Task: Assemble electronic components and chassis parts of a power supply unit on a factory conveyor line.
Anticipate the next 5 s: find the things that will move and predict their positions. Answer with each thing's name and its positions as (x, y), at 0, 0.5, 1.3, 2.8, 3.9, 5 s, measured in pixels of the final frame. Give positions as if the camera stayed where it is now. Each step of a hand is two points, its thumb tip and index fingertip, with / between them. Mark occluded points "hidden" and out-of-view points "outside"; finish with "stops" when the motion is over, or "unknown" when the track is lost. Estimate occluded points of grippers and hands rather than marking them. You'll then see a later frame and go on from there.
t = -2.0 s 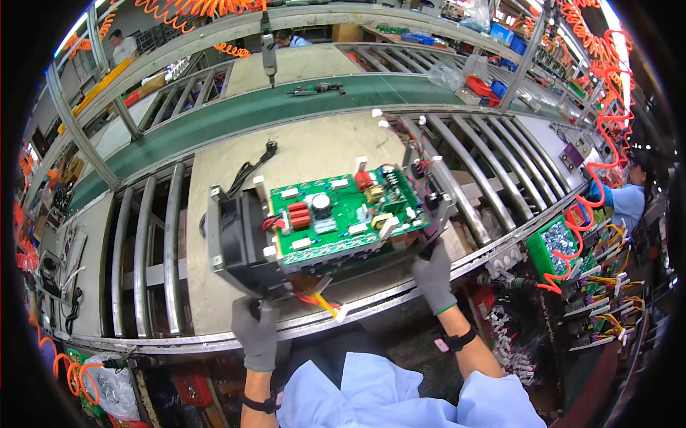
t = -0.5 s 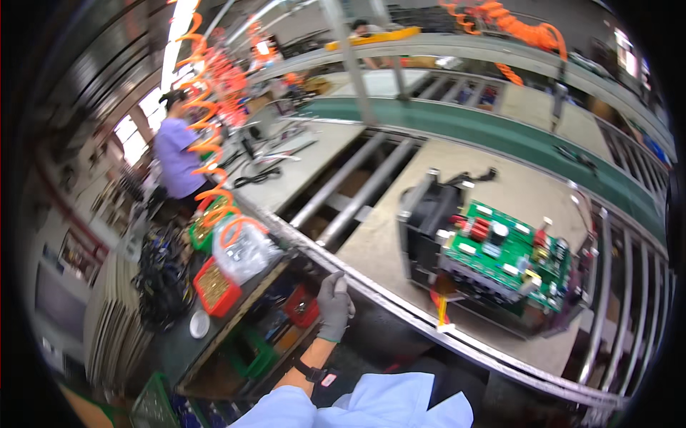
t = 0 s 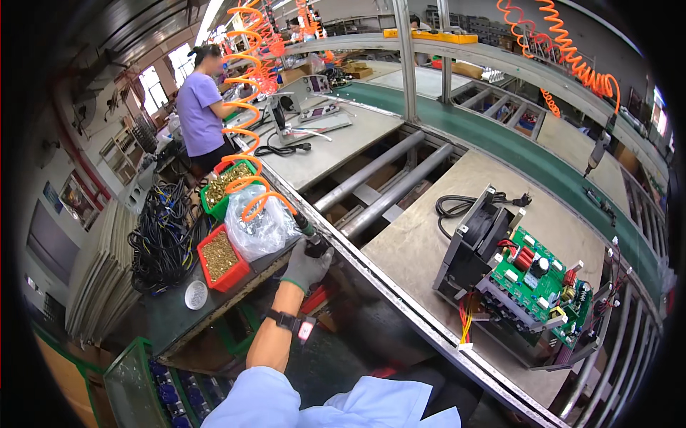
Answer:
pneumatic socket wrench with orange hose: (313, 242) (313, 243) (492, 385) (513, 381) (495, 360) (504, 360)
left hand: (305, 238)/(320, 241) (309, 227)/(309, 234) (438, 385)/(458, 367) (465, 402)/(469, 391) (492, 388)/(491, 380) (499, 389)/(498, 378)

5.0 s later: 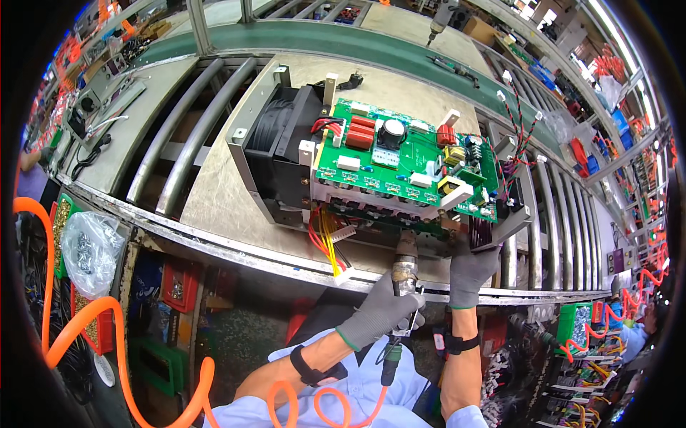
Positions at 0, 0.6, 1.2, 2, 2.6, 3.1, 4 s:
pneumatic socket wrench with orange hose: (404, 280) (405, 280) (410, 282) (398, 302) (391, 302) (396, 283) (431, 269)
left hand: (422, 299)/(412, 286) (424, 297)/(416, 285) (432, 297)/(422, 290) (403, 323)/(399, 314) (395, 327)/(390, 314) (404, 306)/(398, 298) (429, 259)/(428, 267)
right hand: (461, 232)/(482, 227) (462, 231)/(484, 227) (462, 232)/(486, 225) (472, 264)/(479, 252) (448, 264)/(439, 269) (456, 258)/(464, 254) (439, 252)/(452, 251)

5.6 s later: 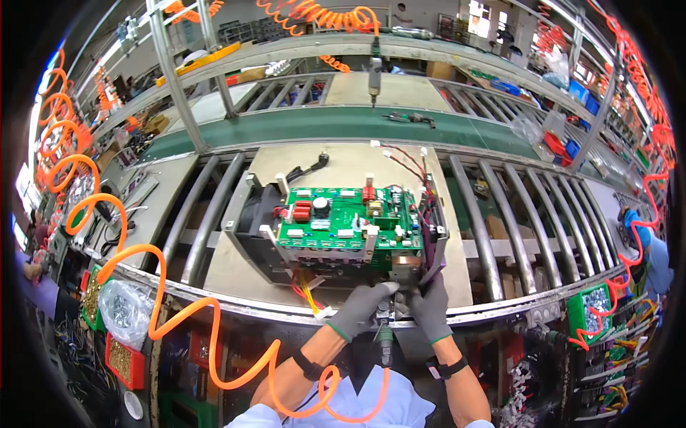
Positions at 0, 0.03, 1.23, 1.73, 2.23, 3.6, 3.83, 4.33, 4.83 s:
power supply unit with green circuit board: (338, 230) (339, 230) (611, 226) stops
pneumatic socket wrench with orange hose: (388, 305) (387, 304) (189, 326) (163, 300) (157, 298) stops
beige pallet board: (145, 203) (145, 203) (145, 203) (145, 203) (145, 203) (146, 204) (147, 201) (167, 209) (232, 219)
left hand: (393, 285)/(398, 291) (392, 286)/(399, 291) (175, 311)/(185, 317) (177, 299)/(177, 299) (180, 303)/(187, 293) (161, 243)/(143, 247) (166, 241)/(146, 248) (222, 244)/(204, 261) (329, 286)/(313, 282)
right hand: (414, 284)/(426, 273) (414, 284)/(427, 272) (278, 316)/(272, 295) (213, 309)/(210, 293) (203, 303)/(212, 291) (467, 314)/(469, 296) (467, 314)/(469, 295) (469, 308)/(469, 292) (453, 297)/(456, 276)

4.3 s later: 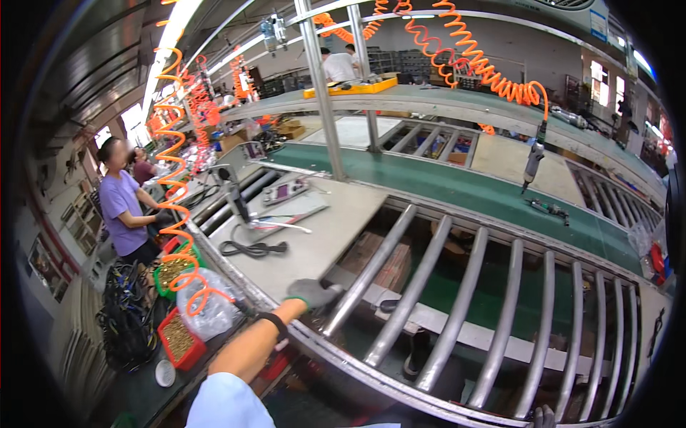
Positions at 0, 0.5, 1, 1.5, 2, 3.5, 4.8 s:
beige pallet board: (295, 235) (370, 272) (437, 296) stops
grey metal chassis with fan: (268, 214) (268, 214) (413, 270) (444, 314) (445, 314) (424, 341) (421, 347)
bundled black power cord: (252, 249) (252, 249) (252, 249) (394, 350) (353, 348) (345, 346) (377, 284)
left hand: (341, 288)/(313, 293) (432, 369)/(417, 359) (399, 309)/(374, 283) (385, 362)/(387, 331) (349, 343)/(357, 334) (373, 322)/(381, 311) (362, 303)/(377, 291)
right hand: (532, 422)/(539, 408) (525, 409)/(539, 392) (472, 340)/(479, 321) (449, 365)/(457, 348) (455, 354)/(460, 345) (451, 362)/(459, 357) (428, 367)/(452, 362)

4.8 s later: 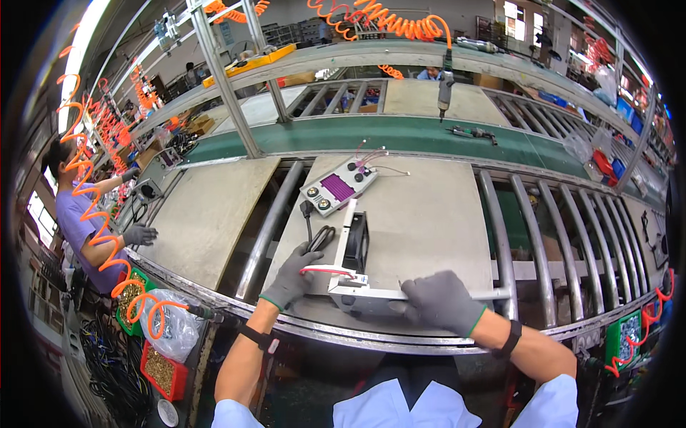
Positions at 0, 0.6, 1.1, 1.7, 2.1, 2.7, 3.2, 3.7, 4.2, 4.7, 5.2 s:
grey metal chassis with fan: (381, 291) (390, 290) (392, 288) (398, 281) (393, 282) (401, 279) (397, 284) (392, 284) (403, 284) stops
bundled black power cord: (316, 244) (305, 241) (294, 268) stops
pneumatic screwdriver with red hose: hidden hidden hidden hidden hidden hidden hidden hidden (576, 357) (574, 365) (458, 394)
handful of small brass screws: hidden hidden hidden hidden hidden (165, 368) (224, 370) (317, 358) (426, 323) stops
left hand: (310, 268)/(320, 252) (320, 273)/(310, 240) (299, 291)/(275, 269) (287, 300)/(273, 277) (196, 364)/(192, 359) (172, 370)/(169, 364) (158, 368)/(157, 368) (411, 345)/(412, 341) (419, 325)/(422, 317) (412, 322)/(412, 317) (428, 341)/(429, 345)
right hand: (395, 309)/(417, 297) (391, 293)/(389, 295) (378, 281)/(393, 278) (408, 251)/(413, 246) (453, 288)/(447, 263) (449, 275)/(447, 255) (454, 280)/(448, 258) (455, 287)/(459, 267) (578, 369)/(591, 360) (573, 378)/(575, 381) (454, 426)/(459, 405)

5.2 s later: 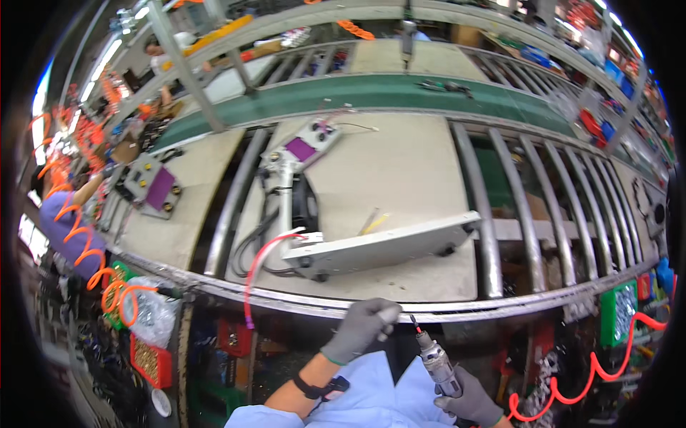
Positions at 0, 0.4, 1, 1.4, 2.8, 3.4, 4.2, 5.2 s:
pneumatic screwdriver with red hose: (439, 366) (401, 352) (355, 352) (342, 342) (378, 347) (385, 349) (446, 327) (438, 311)
left hand: (397, 308)/(400, 313) (354, 304)/(361, 311) (309, 320)/(324, 320) (235, 339)/(237, 340) (136, 311)/(138, 310) (146, 314)/(137, 306) (370, 288)/(371, 281) (390, 199)/(396, 202)
right hand: (436, 402)/(441, 378) (405, 384)/(407, 361) (374, 387)/(373, 374) (368, 382)/(362, 353) (390, 380)/(389, 349) (394, 381)/(394, 350) (433, 363)/(446, 336) (425, 346)/(433, 334)

